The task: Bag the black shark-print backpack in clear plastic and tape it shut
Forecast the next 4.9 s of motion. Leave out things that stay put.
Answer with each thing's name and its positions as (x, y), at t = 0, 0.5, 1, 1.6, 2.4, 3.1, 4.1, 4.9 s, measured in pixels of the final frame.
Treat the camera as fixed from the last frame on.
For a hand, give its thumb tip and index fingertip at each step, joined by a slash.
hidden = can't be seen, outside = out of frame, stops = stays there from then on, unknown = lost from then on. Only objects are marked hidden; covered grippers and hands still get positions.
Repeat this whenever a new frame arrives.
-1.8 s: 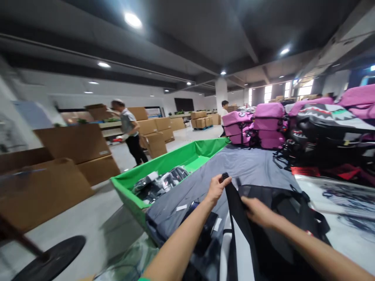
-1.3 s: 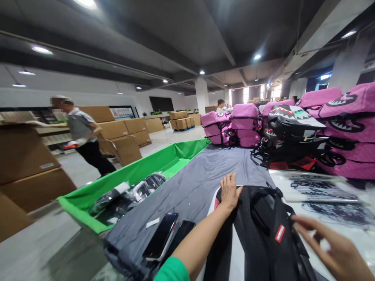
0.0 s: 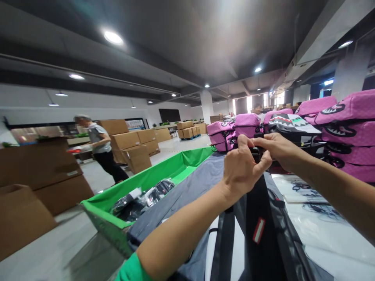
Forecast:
black shark-print backpack: (255, 242) (252, 238) (255, 233) (256, 236) (256, 232) (250, 228) (254, 246) (257, 231)
left hand: (264, 152)/(252, 148) (256, 204)/(252, 200) (263, 187)/(256, 177) (270, 186)/(268, 178) (259, 189)/(252, 184) (240, 199)/(235, 188) (251, 201)/(244, 196) (260, 211)/(255, 201)
right hand: (246, 139)/(257, 150) (292, 179)/(294, 185) (262, 180)/(259, 182) (267, 217)/(263, 205) (269, 200)/(267, 203) (253, 204)/(254, 186) (251, 209)/(255, 199) (265, 195)/(261, 189)

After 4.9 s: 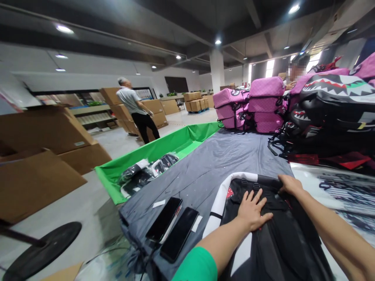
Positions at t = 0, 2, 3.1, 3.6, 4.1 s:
black shark-print backpack: (267, 234) (265, 261) (254, 220) stops
clear plastic bag: hidden hidden outside (338, 262) (268, 222)
left hand: (276, 217)/(269, 200) outside/(279, 280) (278, 264)/(277, 235) (278, 263)/(281, 235) (247, 230)/(254, 235)
right hand: (281, 191)/(277, 182) (272, 271)/(256, 252) (364, 245)/(369, 264) unknown

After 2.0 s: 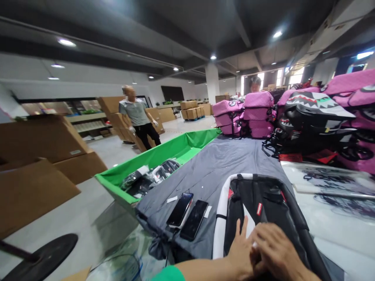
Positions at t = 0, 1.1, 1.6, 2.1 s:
black shark-print backpack: (261, 226) (252, 202) stops
clear plastic bag: hidden (365, 247) (309, 220) (261, 198)
left hand: (268, 266)/(271, 239) (271, 230)/(269, 211) (270, 230)/(271, 210) (247, 205)/(252, 210)
right hand: (265, 231)/(254, 220) (327, 212)/(332, 225) unknown

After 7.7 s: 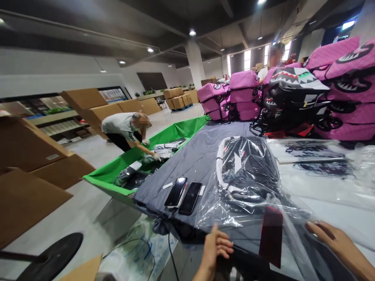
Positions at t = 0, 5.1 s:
left hand: (216, 222)/(226, 236) (197, 205)/(202, 214)
right hand: (309, 221)/(307, 229) (323, 221)/(319, 221)

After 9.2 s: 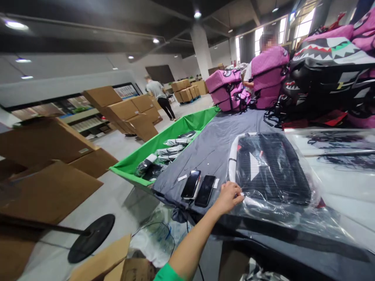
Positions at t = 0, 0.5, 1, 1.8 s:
clear plastic bag: (275, 180) (266, 181) (265, 180) (269, 176)

